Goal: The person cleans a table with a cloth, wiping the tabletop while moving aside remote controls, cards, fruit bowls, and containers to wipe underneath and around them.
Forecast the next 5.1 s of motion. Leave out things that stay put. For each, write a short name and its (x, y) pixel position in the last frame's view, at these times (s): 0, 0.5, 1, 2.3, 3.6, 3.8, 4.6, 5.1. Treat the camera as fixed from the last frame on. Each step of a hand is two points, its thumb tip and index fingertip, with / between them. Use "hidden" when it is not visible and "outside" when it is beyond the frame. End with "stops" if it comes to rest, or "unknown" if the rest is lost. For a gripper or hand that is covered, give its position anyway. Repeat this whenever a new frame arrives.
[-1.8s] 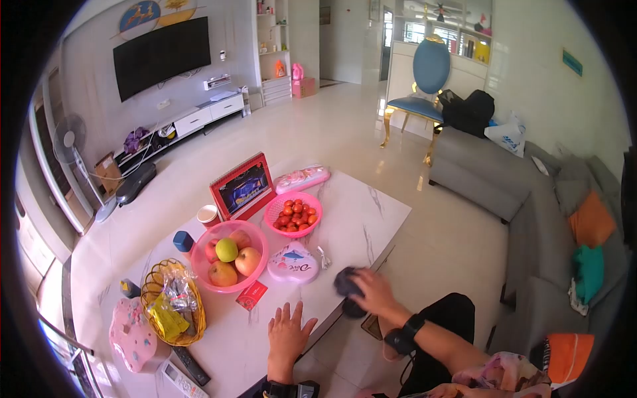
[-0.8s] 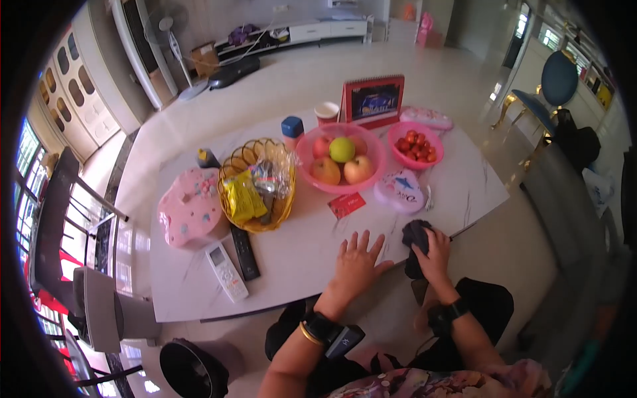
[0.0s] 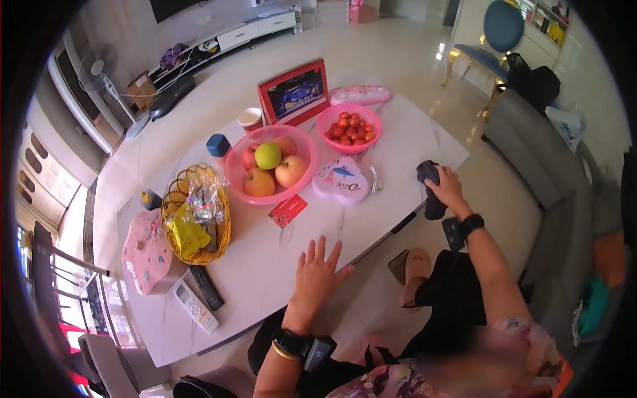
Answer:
dark gray cloth: (431, 187) (425, 164) (412, 123) (371, 254) (371, 270) (350, 267) (335, 239) (346, 222)
left hand: (350, 266)/(338, 240) (375, 256)/(369, 229) (363, 254)/(366, 228) (344, 283)/(334, 247) (370, 258)/(359, 240) (342, 245)/(330, 230) (327, 235)/(308, 227) (343, 218)/(331, 209)
right hand: (426, 180)/(434, 165) (413, 161)/(416, 142) (409, 94)/(417, 96) (368, 257)/(359, 239) (404, 241)/(378, 247) (401, 265)/(386, 278) (364, 312)/(370, 315) (392, 284)/(397, 288)

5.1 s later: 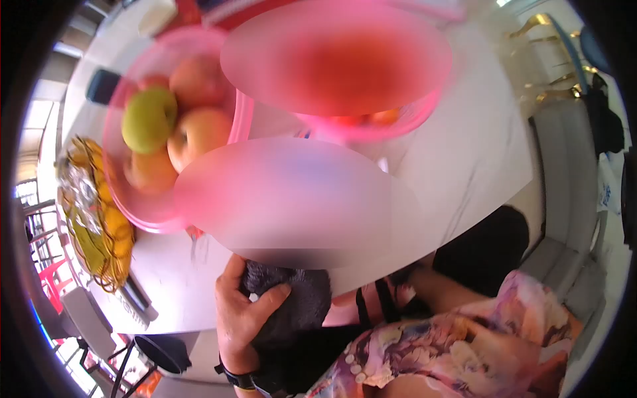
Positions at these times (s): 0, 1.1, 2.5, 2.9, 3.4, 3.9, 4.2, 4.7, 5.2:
dark gray cloth: (289, 298) outside (528, 151) (490, 45) (516, 191) (487, 278) (510, 136) (479, 187) (477, 294)
small coiled white cable: (383, 164) hidden hidden hidden hidden hidden hidden hidden (188, 260)
left hand: (285, 287)/(270, 248) (369, 302)/(360, 261) (382, 256)/(371, 227) (350, 234)/(344, 215) (399, 257)/(408, 237) (362, 249)/(367, 232) (343, 285)/(352, 263) (319, 312)/(317, 303) (236, 310)/(206, 291)
right hand: (355, 274)/(361, 272) (496, 93)/(504, 75) (509, 150)/(517, 114) (474, 46)/(485, 27) (468, 208)/(473, 166) (412, 259)/(412, 226) (467, 136)/(486, 104) (444, 189)/(453, 151) (400, 262)/(405, 229)

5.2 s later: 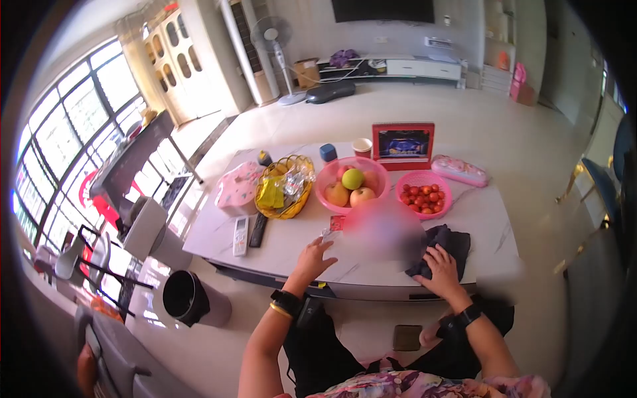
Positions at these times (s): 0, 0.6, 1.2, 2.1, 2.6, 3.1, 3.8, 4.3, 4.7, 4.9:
dark gray cloth: (441, 251) (435, 267) (422, 259) (435, 246) (424, 238) (358, 229) stops
left hand: (334, 256)/(332, 239) (340, 289)/(337, 284) (321, 291)/(318, 289) (312, 306)/(314, 294) (279, 283)/(283, 278) (135, 256)/(143, 241) (41, 193)/(47, 182) (45, 198)/(50, 183) (47, 203)/(50, 189) (53, 189)/(56, 177)
right hand: (417, 276)/(422, 252) (416, 283)/(420, 258) (412, 274)/(412, 250) (436, 253)/(441, 236) (428, 258)/(444, 240) (198, 288)/(200, 281) (44, 225)/(44, 219) (54, 204)/(57, 202) (64, 217)/(67, 214) (66, 212)/(71, 212)

